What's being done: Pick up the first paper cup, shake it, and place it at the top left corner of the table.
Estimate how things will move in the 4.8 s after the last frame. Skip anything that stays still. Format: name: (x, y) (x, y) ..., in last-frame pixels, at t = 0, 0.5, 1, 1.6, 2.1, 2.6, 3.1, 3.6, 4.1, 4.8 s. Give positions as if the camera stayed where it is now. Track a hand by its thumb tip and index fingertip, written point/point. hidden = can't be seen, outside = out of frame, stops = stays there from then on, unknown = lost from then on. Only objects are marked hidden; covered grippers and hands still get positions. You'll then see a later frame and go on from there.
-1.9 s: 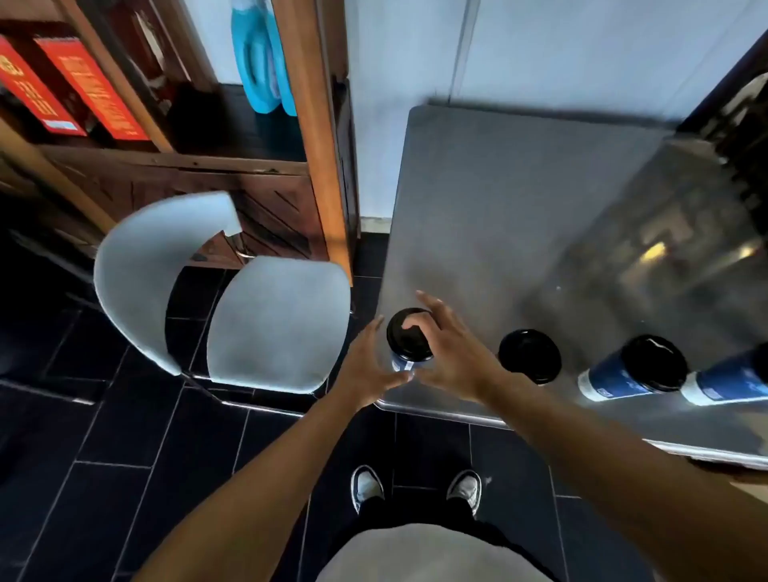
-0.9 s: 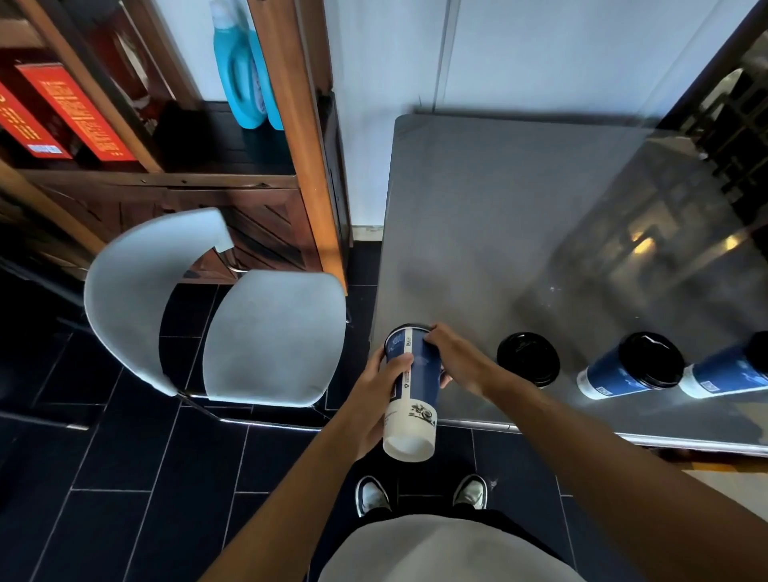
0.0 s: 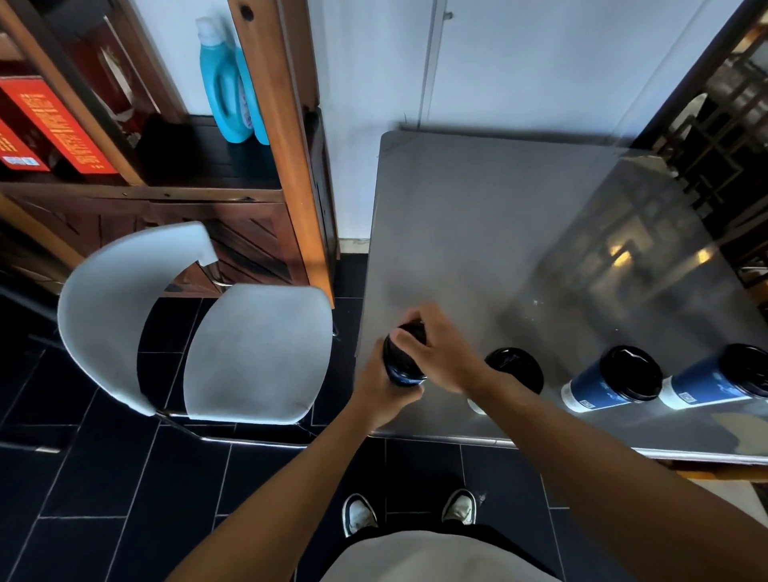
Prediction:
blue and white paper cup with black lid: (404, 359) (394, 371) (392, 376) (391, 375) (402, 385) (403, 391) (400, 389) (402, 381) (404, 381) (403, 372)
left hand: (423, 393)/(408, 344) (425, 403)/(405, 358) (412, 403)/(402, 363) (416, 393)/(407, 367) (392, 338)/(386, 338) (384, 347)/(398, 364) (410, 348)/(401, 367) (398, 353)/(414, 367) (397, 354)/(406, 366) (404, 350)/(428, 371)
right hand: (391, 338)/(398, 325) (378, 368)/(386, 344) (375, 383)/(381, 348) (375, 379)/(382, 347) (408, 322)/(400, 340) (407, 352)/(401, 361) (410, 346)/(405, 347) (414, 336)/(403, 352) (416, 334)/(407, 347) (427, 324)/(407, 344)

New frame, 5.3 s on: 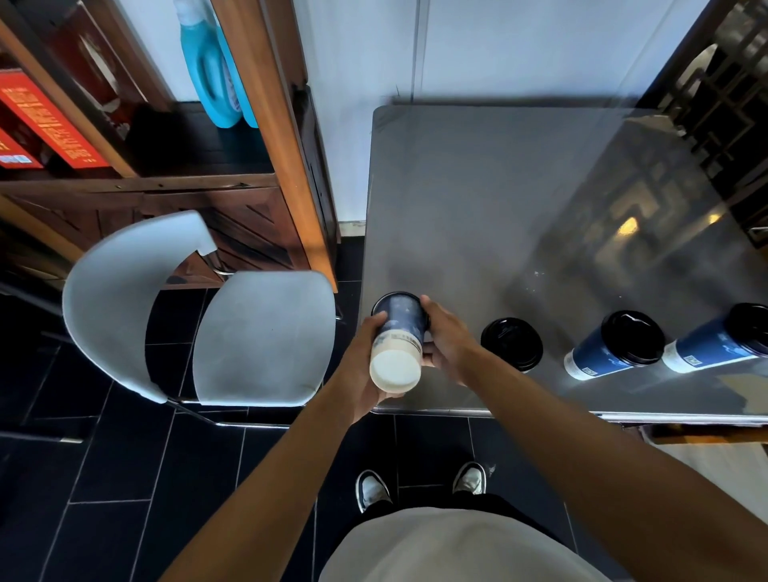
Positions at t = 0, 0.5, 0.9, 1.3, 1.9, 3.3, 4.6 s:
left hand: (395, 318)/(415, 343) (389, 320)/(410, 340) (388, 312)/(413, 334) (388, 312)/(412, 341) (385, 311)/(414, 337) (391, 317)/(412, 334) (390, 314)/(408, 325)

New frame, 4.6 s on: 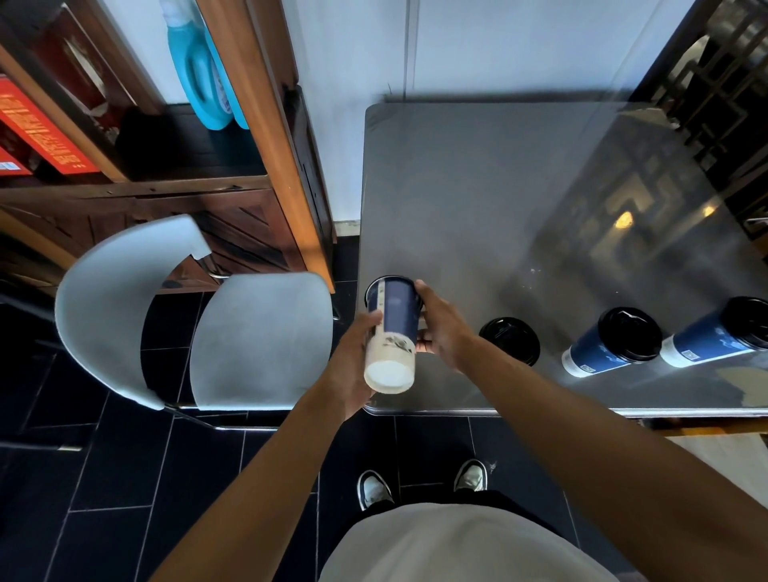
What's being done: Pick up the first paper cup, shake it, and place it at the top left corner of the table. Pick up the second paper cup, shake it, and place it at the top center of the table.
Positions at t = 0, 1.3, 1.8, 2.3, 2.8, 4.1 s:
blue and white paper cup with black lid: (392, 334) (396, 177) (389, 177) stops
left hand: (386, 317)/(404, 327) (395, 208)/(382, 177) (386, 207)/(375, 180) (379, 229)/(359, 208) (422, 311)/(443, 281) (509, 309)/(523, 321)
right hand: (415, 282)/(400, 305) (395, 206)/(402, 178) (391, 201)/(395, 182) (412, 223)/(424, 196) (491, 258)/(487, 250) (527, 306)/(517, 315)

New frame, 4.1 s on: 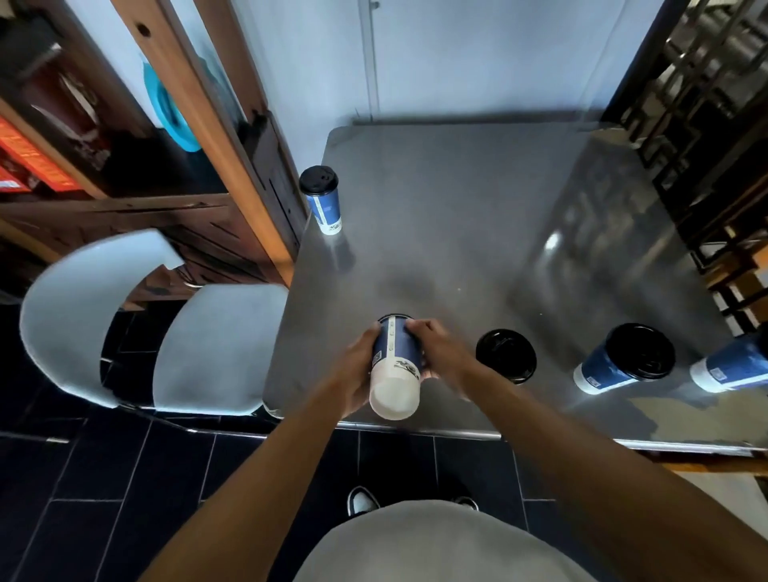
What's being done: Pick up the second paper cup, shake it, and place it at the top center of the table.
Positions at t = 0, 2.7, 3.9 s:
blue and white paper cup with black lid: (396, 365) (379, 366) (393, 365)
left hand: (379, 326)/(403, 339) (395, 407)/(382, 368) (369, 342)/(389, 360)
right hand: (405, 324)/(404, 333) (353, 352)/(362, 339) (403, 340)/(389, 348)

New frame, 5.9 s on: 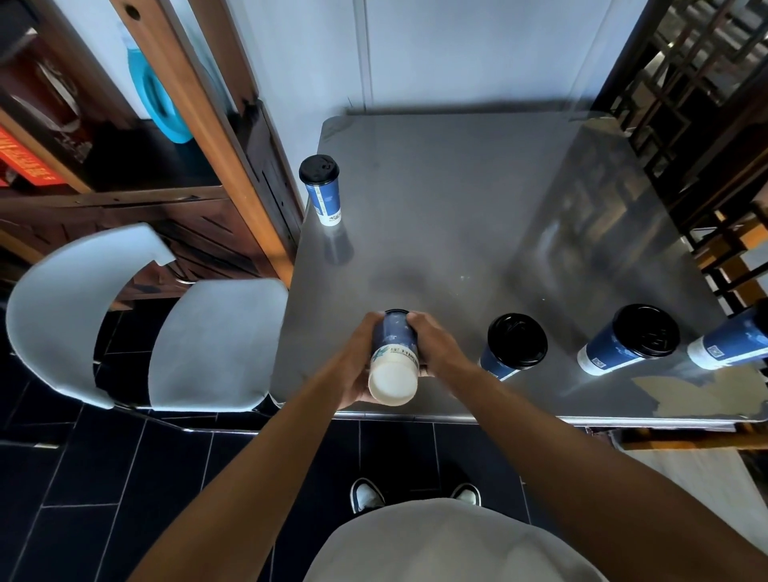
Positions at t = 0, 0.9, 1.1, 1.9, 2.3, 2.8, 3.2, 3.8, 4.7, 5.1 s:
blue and white paper cup with black lid: (395, 355) (395, 354) (394, 341) (394, 333) (398, 337) (396, 331) (400, 331) (396, 338) (388, 280) (406, 218)
left hand: (390, 319)/(405, 347) (389, 315)/(401, 345) (377, 315)/(400, 344) (381, 312)/(404, 334) (377, 313)/(401, 340) (380, 308)/(401, 333) (384, 307)/(405, 341) (387, 316)/(415, 343) (386, 296)/(375, 274) (400, 244)/(387, 217)
right hand: (408, 314)/(398, 322) (411, 314)/(401, 313) (412, 310)/(401, 315) (418, 304)/(406, 313) (417, 301)/(403, 313) (419, 298)/(407, 311) (420, 297)/(405, 309) (422, 295)/(407, 316) (392, 308)/(399, 274) (402, 244)/(409, 216)

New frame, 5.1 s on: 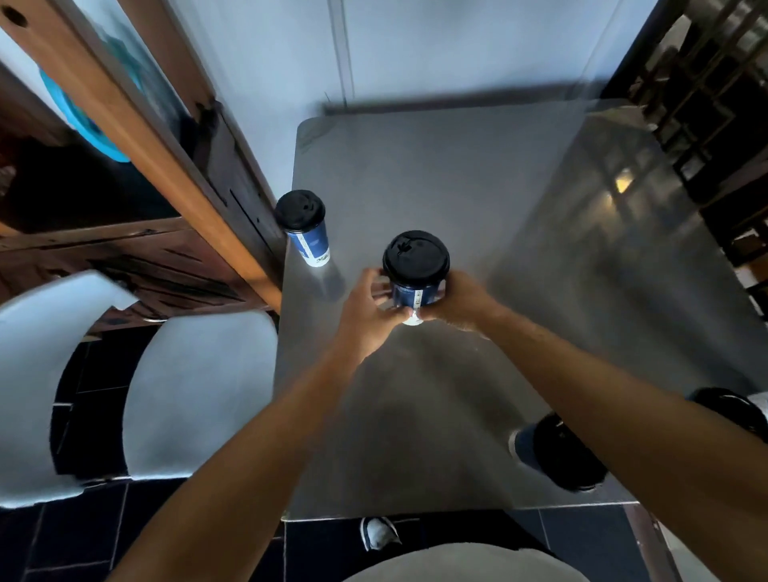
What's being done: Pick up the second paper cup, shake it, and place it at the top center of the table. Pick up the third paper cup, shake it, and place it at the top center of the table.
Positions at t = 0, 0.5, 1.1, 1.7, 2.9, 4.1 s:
blue and white paper cup with black lid: (415, 275) (402, 217) stops
blue and white paper cup with black lid: (557, 450) (557, 450) (557, 450) (557, 450) (552, 440) (551, 474)
left hand: (411, 310)/(392, 275) (401, 245)/(389, 221) (392, 259)/(366, 229) (425, 364)/(430, 339) (563, 481)/(568, 418) (587, 450)/(564, 443)
right hand: (414, 312)/(417, 268) (401, 241)/(404, 216) (417, 256)/(425, 222) (490, 321)/(491, 301) (607, 476)/(597, 437) (609, 421)/(599, 457)

